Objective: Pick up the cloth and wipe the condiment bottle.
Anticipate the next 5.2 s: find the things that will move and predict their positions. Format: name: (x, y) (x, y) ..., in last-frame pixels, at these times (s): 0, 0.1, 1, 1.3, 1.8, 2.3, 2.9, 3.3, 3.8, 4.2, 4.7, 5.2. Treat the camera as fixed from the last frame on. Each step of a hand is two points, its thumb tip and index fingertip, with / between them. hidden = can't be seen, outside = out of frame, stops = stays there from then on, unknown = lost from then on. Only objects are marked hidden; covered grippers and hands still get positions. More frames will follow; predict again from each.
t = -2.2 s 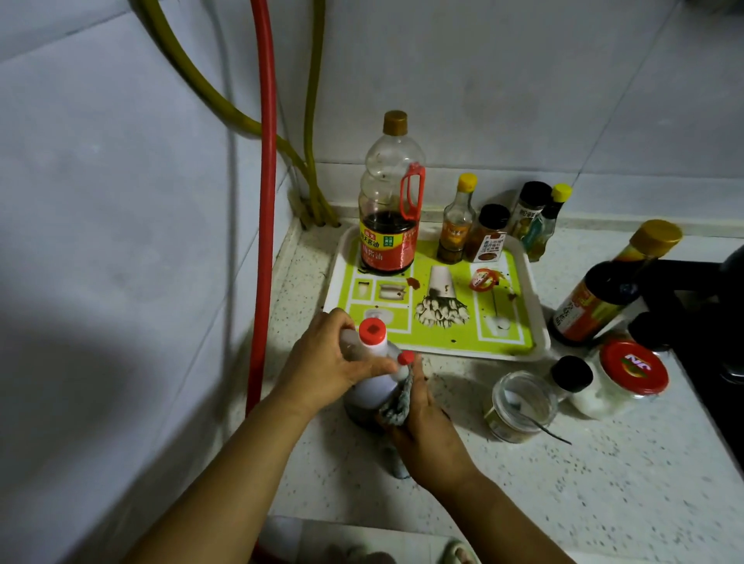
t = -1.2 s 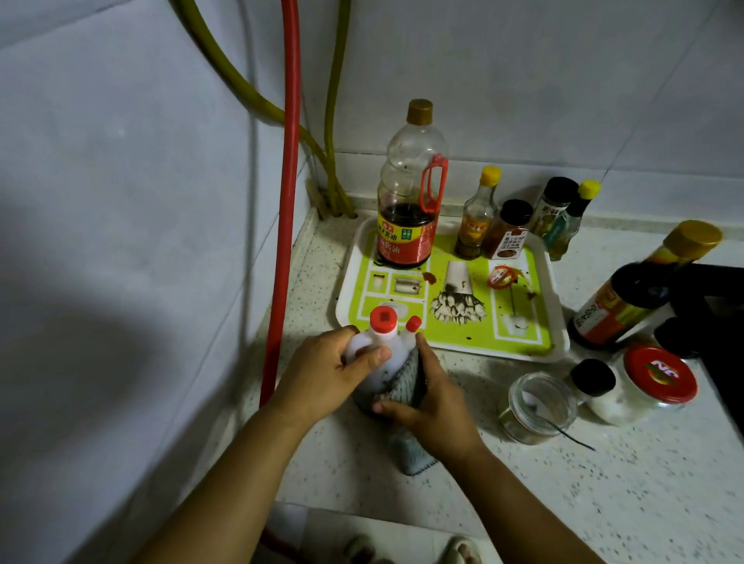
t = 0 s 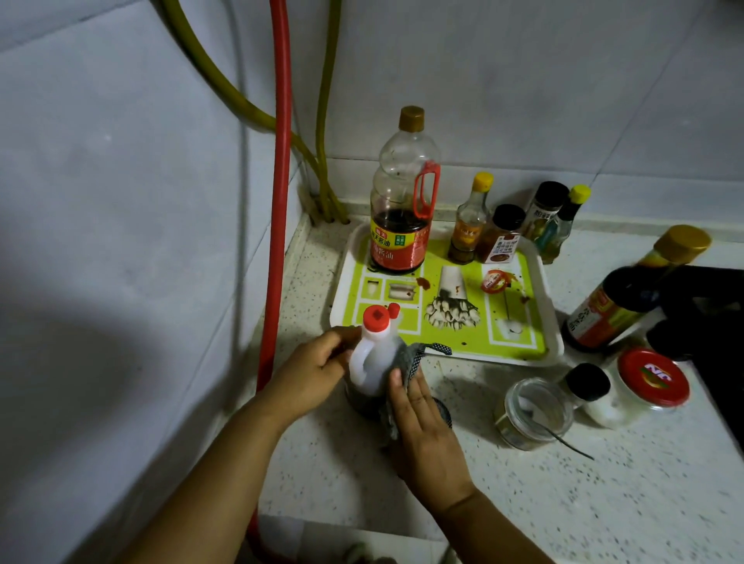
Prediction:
grey cloth: (409, 370) (414, 370) (430, 408) (431, 415) (397, 400) (396, 441) (401, 417) (410, 427) (398, 442) (411, 442) (435, 434) (433, 410)
white plastic jug with red cap: (375, 366) (377, 367) (378, 367) (381, 368) (379, 368) (386, 367) (397, 371) (398, 362) (402, 363) (410, 362) (377, 350) (324, 341)
left hand: (354, 350)/(365, 329) (357, 357)/(364, 331) (363, 366)/(363, 321) (367, 366)/(365, 325) (376, 368)/(371, 332) (381, 369)/(374, 319) (408, 377)/(366, 321) (395, 358)/(374, 330) (414, 365)/(393, 326) (424, 364)/(410, 326) (390, 336)/(370, 331) (332, 320)/(306, 304)
right hand: (386, 462)/(395, 362) (384, 468)/(403, 359) (395, 431)/(403, 375) (394, 437)/(421, 384) (368, 403)/(415, 329) (377, 410)/(405, 362) (386, 411)/(419, 358) (401, 400)/(426, 355) (379, 405)/(422, 362) (429, 403)/(423, 396) (452, 398)/(436, 384) (442, 356)/(433, 348)

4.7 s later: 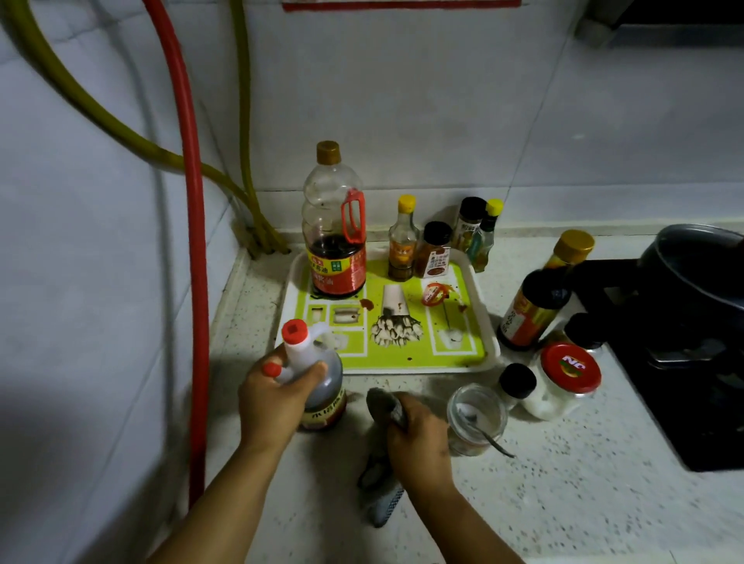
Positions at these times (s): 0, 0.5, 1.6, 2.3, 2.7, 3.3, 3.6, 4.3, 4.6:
grey cloth: (381, 456) (373, 433) (412, 309) (440, 303) (427, 309) (433, 247) (441, 264) (464, 246) (488, 284)
white plastic jug with red cap: (313, 381) (259, 380) (246, 364) stops
large soy sauce bottle with red handle: (335, 228) (335, 228) (335, 228) (341, 233) (349, 244) (387, 260) (395, 278) (407, 288) (420, 320)
left hand: (328, 364)/(308, 361) (267, 356)/(239, 344) (371, 226)/(355, 216) (371, 229)/(366, 219) (361, 220)/(358, 222) (403, 230)/(399, 224) (407, 243)/(397, 226) (404, 261)/(406, 250) (398, 285)/(404, 255)
right hand: (395, 416)/(379, 404) (379, 377)/(367, 371) (417, 273)/(409, 264) (448, 273)/(441, 264) (453, 259)/(445, 250) (406, 288)/(425, 204) (425, 282)/(423, 208) (458, 255)/(443, 169) (470, 248)/(429, 200)

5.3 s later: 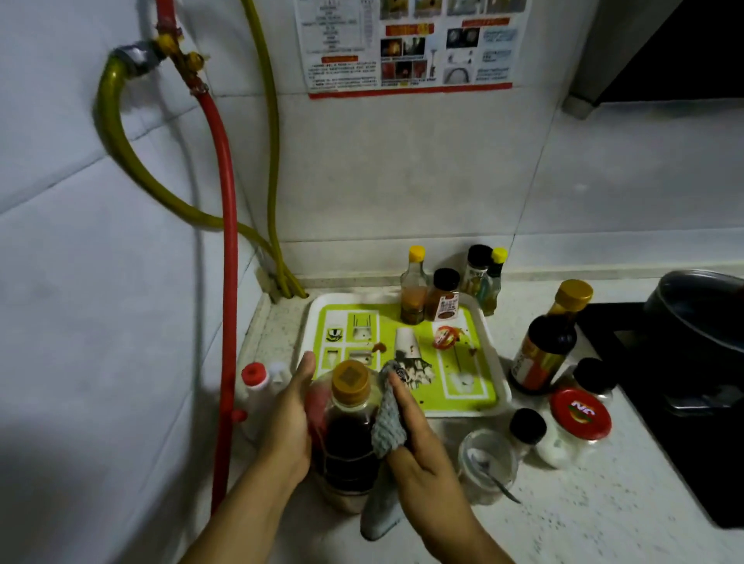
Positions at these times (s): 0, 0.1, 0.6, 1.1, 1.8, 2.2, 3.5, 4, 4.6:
grey cloth: (388, 436) (387, 440) (389, 444) (407, 411) (389, 424) (399, 410) (403, 442) (391, 451) (381, 450)
large soy sauce bottle with red handle: (350, 433) (349, 438) (360, 431) (362, 430) (366, 432) (368, 433) (371, 425) (360, 409) (361, 406)
left hand: (325, 352)/(350, 358) (324, 359)/(346, 365) (338, 378)/(345, 382) (373, 426)/(349, 360) (378, 429)/(373, 361) (380, 431)/(380, 366) (385, 414)/(372, 356) (386, 395)/(340, 339) (362, 431)/(357, 341)
right hand: (385, 436)/(384, 374) (383, 438)/(385, 376) (389, 459)/(397, 377) (404, 409)/(371, 356) (383, 413)/(367, 346) (403, 383)/(373, 348) (401, 458)/(412, 402) (371, 477)/(415, 404) (373, 462)/(401, 398)

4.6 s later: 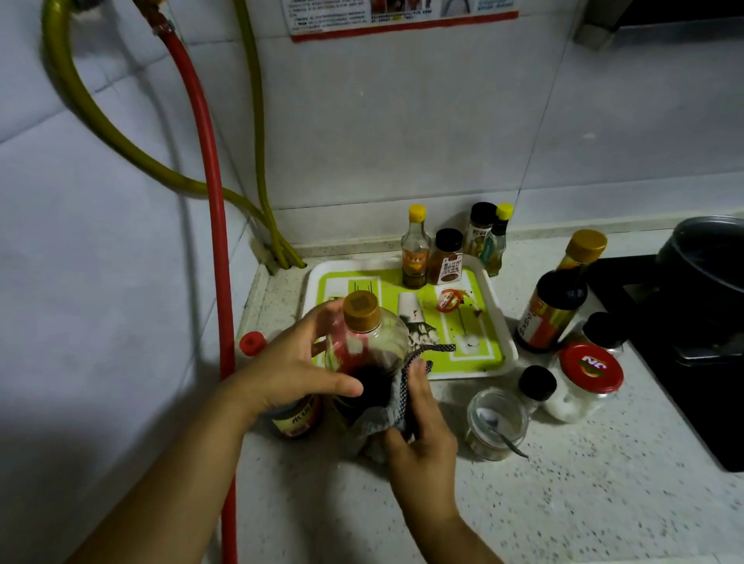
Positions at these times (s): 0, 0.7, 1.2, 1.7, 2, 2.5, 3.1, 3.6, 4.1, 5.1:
grey cloth: (389, 413) (377, 423) (401, 417) (408, 423) (408, 419) (416, 419) (406, 415) (423, 409) (410, 412) (430, 418)
large soy sauce bottle with red handle: (366, 370) (371, 368) (380, 371) (378, 374) (375, 375) (375, 374) (370, 368) (375, 378) (373, 377) (375, 387)
left hand: (368, 395)/(359, 304) (397, 377)/(362, 305) (374, 343)/(363, 306) (375, 345)/(354, 303) (386, 379)/(355, 310) (404, 376)/(374, 319) (366, 394)/(355, 311) (400, 393)/(341, 320) (378, 401)/(364, 308) (384, 410)/(364, 314)
right hand: (382, 425)/(408, 359) (384, 396)/(416, 334) (406, 408)/(421, 344) (411, 399)/(414, 372) (412, 401)/(405, 388) (415, 410)/(407, 421) (388, 420)/(392, 380) (412, 421)/(401, 428) (373, 437)/(392, 385) (399, 456)/(405, 415)

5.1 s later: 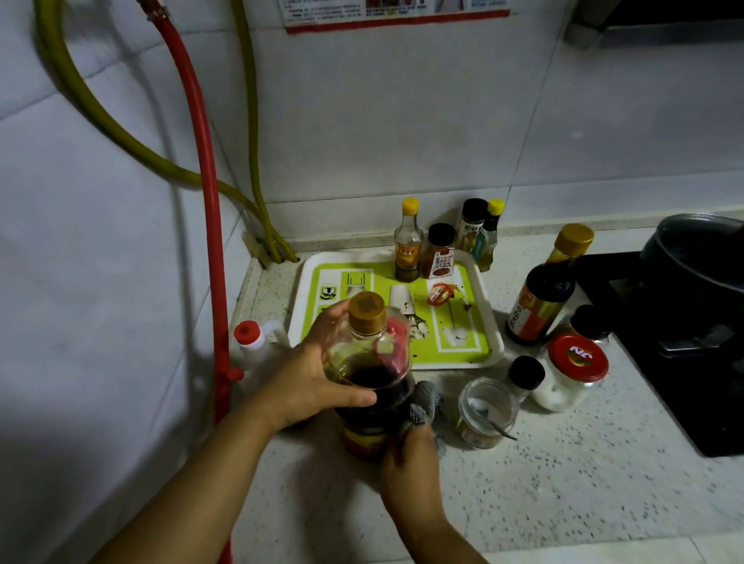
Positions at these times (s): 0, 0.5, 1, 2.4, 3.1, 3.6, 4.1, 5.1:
grey cloth: (423, 407) (411, 418) (397, 403) (363, 460) (359, 461) (353, 468) (359, 477) (323, 473)
large soy sauce bottle with red handle: (370, 374) (369, 356) (367, 355) (367, 355) (365, 355) (353, 364) (319, 405) (245, 447)
left hand: (379, 397)/(359, 303) (402, 369)/(331, 299) (366, 353)/(342, 303) (396, 366)/(325, 287) (396, 375)/(322, 312) (380, 382)/(313, 309) (359, 420)/(277, 341) (265, 457)/(170, 393)
right hand: (392, 444)/(398, 405) (355, 453)/(375, 396) (365, 405)/(402, 358) (389, 419)/(396, 400) (388, 424)/(395, 397) (366, 440)/(366, 434) (366, 451)/(358, 408) (319, 437)/(293, 420)

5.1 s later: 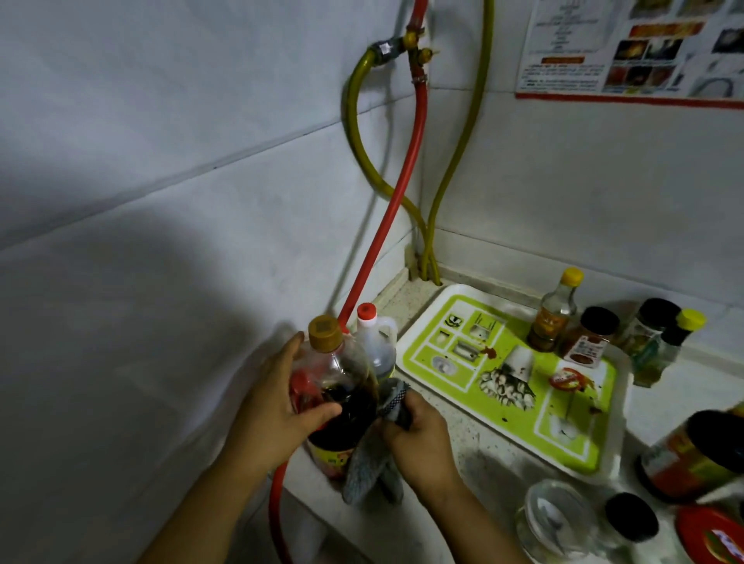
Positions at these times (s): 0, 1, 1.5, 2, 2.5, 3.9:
grey cloth: (374, 451) (521, 369) (612, 402) (605, 384) (624, 363) (681, 368)
large soy sauce bottle with red handle: (334, 395) (347, 376) stops
small glass bottle with yellow cap and orange label: (553, 313) (553, 313) (553, 313) (553, 315) (574, 303) (619, 351)
left hand: (343, 410)/(310, 329) (527, 344)/(516, 348) (581, 323)/(567, 322) (579, 299)/(557, 283) (604, 282)/(599, 275) (663, 305)/(653, 310)
right hand: (385, 424)/(373, 396) (541, 354)/(571, 316) (622, 368)/(633, 363) (610, 368)/(615, 352) (633, 346)/(658, 323) (651, 366)/(659, 341)

